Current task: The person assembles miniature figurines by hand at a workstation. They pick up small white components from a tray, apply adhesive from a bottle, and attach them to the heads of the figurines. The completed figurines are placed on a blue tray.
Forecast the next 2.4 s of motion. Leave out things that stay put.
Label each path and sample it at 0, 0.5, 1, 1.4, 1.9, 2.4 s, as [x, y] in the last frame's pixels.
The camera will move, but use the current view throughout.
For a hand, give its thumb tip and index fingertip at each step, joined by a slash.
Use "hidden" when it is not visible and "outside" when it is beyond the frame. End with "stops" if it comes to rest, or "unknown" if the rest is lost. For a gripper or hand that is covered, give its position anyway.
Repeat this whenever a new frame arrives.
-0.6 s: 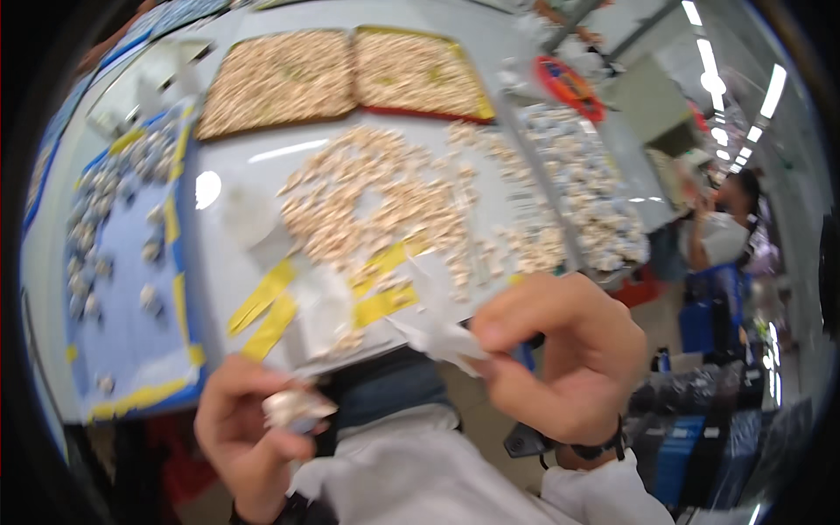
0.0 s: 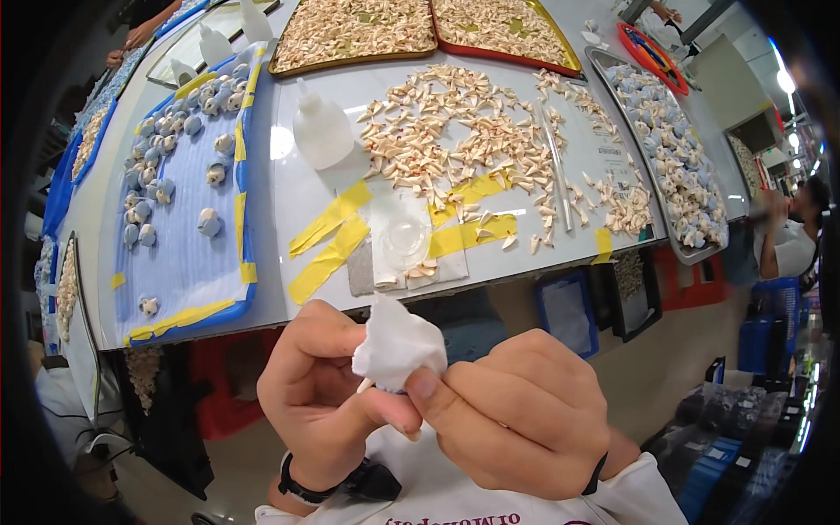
small blue and cream figurine head: [391, 381] [375, 379] [358, 346] [362, 360] [350, 348] [341, 361]
white wiping cloth: [398, 344] [378, 339] [381, 332] [374, 325] [438, 310] [377, 332]
left hand: [424, 409]/[357, 331] [433, 417]/[347, 350] [377, 379]/[331, 302] [397, 393]/[342, 316] [374, 405]/[334, 307] [372, 408]/[325, 324]
right hand: [450, 397]/[421, 387] [446, 382]/[425, 359] [440, 383]/[423, 352] [437, 371]/[411, 351] [498, 351]/[465, 331] [447, 387]/[405, 352]

